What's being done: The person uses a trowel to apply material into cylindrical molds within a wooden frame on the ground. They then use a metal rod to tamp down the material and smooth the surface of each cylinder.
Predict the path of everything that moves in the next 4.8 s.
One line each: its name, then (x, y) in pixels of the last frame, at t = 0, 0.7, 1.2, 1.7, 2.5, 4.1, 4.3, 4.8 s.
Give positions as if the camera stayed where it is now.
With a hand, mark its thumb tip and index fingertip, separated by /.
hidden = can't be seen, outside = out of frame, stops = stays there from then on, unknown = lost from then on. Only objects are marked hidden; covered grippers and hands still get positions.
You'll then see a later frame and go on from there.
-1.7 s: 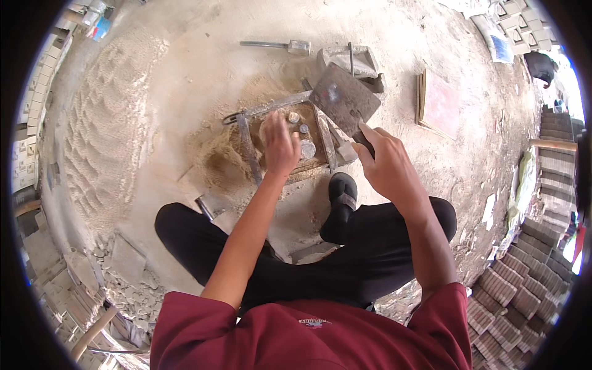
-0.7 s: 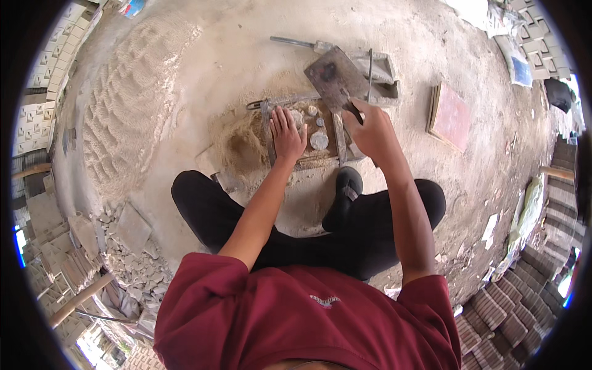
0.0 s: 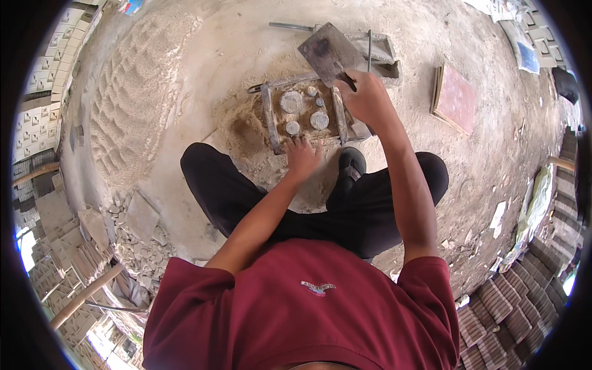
square metal trowel with black handle: (333, 59) (344, 65) (334, 66) (344, 65) (342, 51) (373, 96) (371, 114) (394, 134)
left hand: (318, 142)/(299, 136) (302, 113)/(283, 106) (314, 127)/(304, 112) (338, 118)/(326, 96) (315, 97)/(300, 82) (342, 115)/(329, 97) (345, 110)/(330, 95) (312, 153)/(286, 151)
right hand: (340, 83)/(345, 82) (353, 92)/(356, 91) (339, 93)/(344, 93) (350, 92)/(355, 93) (351, 81)/(356, 84) (365, 126)/(372, 125) (371, 142)/(376, 139) (397, 163)/(401, 157)

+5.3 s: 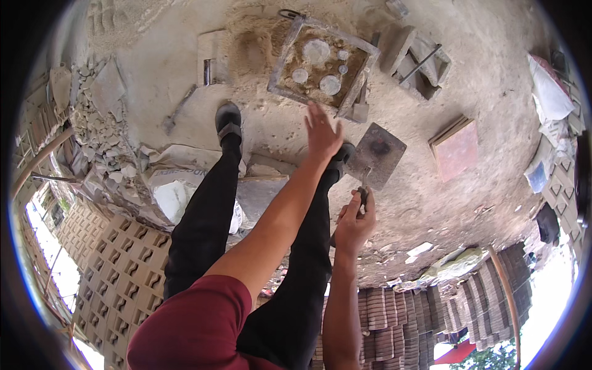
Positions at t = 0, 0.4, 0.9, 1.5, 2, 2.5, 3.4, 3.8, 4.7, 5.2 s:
square metal trowel with black handle: (375, 161) (387, 174) (361, 158) (255, 51) (261, 22) stops
wooden paddle-shaped tamper: (364, 90) (364, 90) (364, 90) (364, 90) (364, 90) (364, 90) (400, 103) (382, 88) (385, 72) (370, 78)
left hand: (339, 121)/(317, 103) (337, 124)/(327, 101) (261, 108)/(256, 87) (204, 60)/(206, 67) (239, 7)/(239, 13) (319, 19)/(308, 13) (294, 26)/(290, 20) (293, 41)/(292, 48) (294, 42)/(290, 47) (292, 44)/(288, 51)
right hand: (357, 195)/(365, 187) (372, 201)/(377, 195) (339, 196)/(350, 188) (242, 73)/(253, 66) (257, 30)/(262, 26) (390, 64)/(390, 63) (432, 75)/(415, 83) (425, 52)/(401, 67) (405, 52)/(391, 62) (391, 54)/(383, 67)

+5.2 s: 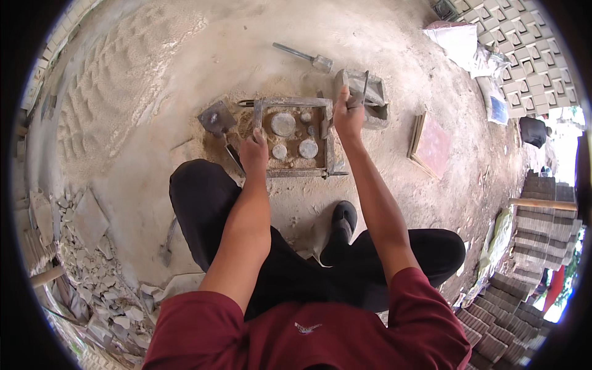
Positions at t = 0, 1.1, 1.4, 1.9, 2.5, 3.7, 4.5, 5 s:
wooden paddle-shaped tamper: (340, 111) (341, 105) (343, 107) (342, 117) (346, 132) (336, 105) (345, 102) (339, 105)
left hand: (258, 131)/(256, 142) (258, 126)/(254, 132) (257, 125)/(255, 130) (262, 125)/(259, 131) (255, 136)/(253, 140) stops
right hand: (342, 90)/(342, 106) (339, 77)/(336, 93) (338, 77)/(337, 94) (339, 94)/(343, 111) (354, 103)/(348, 121) (342, 73)/(331, 90) (347, 78)/(344, 94) (335, 78)/(330, 90)

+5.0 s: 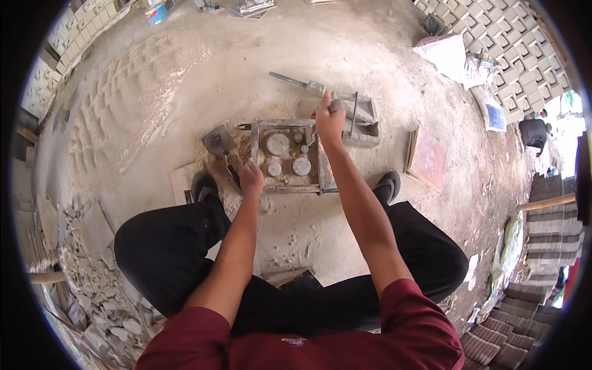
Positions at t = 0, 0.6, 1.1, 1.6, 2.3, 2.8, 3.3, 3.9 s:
wooden paddle-shaped tamper: (323, 118) (326, 118) (322, 120) (322, 120) (318, 110) (323, 124) (323, 144) (329, 161)
right hand: (319, 95)/(315, 107) (332, 97)/(327, 107) (317, 97)/(315, 106) (322, 98)/(320, 112) (312, 90)/(313, 105) (318, 103)/(317, 117) (321, 117)/(320, 136) (329, 134)/(324, 155)

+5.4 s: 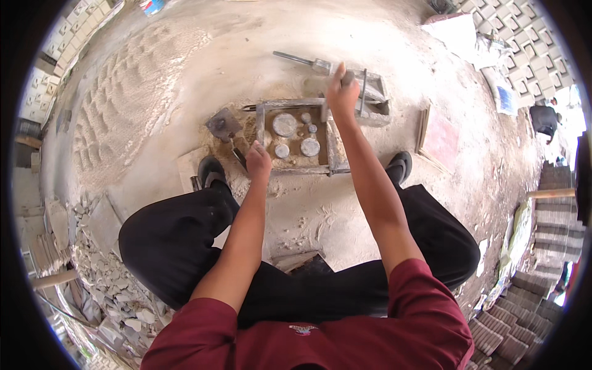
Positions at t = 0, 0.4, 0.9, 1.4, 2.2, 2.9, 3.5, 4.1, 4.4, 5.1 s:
wooden paddle-shaped tamper: (335, 95) (335, 102) (335, 117) (339, 131) (340, 144) (331, 125) (319, 91) (337, 99) (327, 97) (331, 97)
left hand: (257, 143)/(258, 147) (254, 142)/(255, 146) (256, 141)/(259, 148) (258, 141)/(260, 146) (254, 143)/(255, 148) (258, 125)/(259, 128) (260, 124)/(253, 127) (267, 123)/(257, 126) (269, 123)/(260, 127) (265, 124)/(255, 127)
right hand: (338, 64)/(335, 80) (337, 75)/(334, 91) (337, 93)/(335, 109) (344, 108)/(340, 128) (341, 115)/(339, 136) (332, 96)/(333, 118) (319, 56)/(319, 76) (344, 68)/(337, 88) (324, 70)/(324, 85) (333, 66)/(328, 85)

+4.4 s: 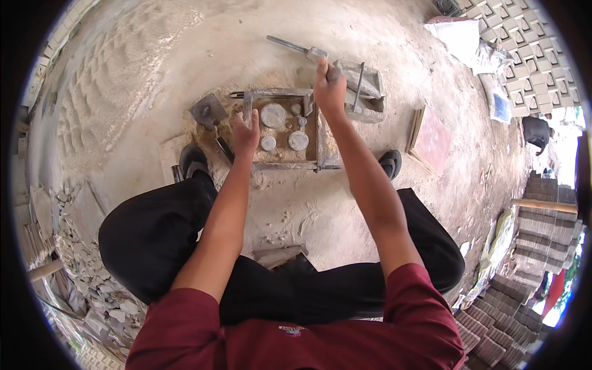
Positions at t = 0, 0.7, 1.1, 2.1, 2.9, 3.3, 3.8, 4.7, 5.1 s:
wooden paddle-shaped tamper: (321, 89) (325, 89) (312, 90) (324, 93) (322, 84) (324, 94) (330, 111) (331, 136) (326, 143)
left hand: (255, 111)/(245, 115) (251, 112)/(239, 115) (251, 112)/(242, 115) (249, 109)/(235, 113) (253, 110)/(244, 116) (253, 110)/(244, 118) (249, 112)/(247, 120) (245, 128)/(241, 134) (244, 130)/(240, 136)
right hand: (320, 60)/(318, 75) (331, 56)/(323, 76) (315, 58)/(314, 80) (336, 57)/(324, 73) (328, 51)/(325, 74) (333, 67)/(329, 87) (337, 83)/(330, 104) (348, 109)/(338, 130) (335, 110)/(327, 134)

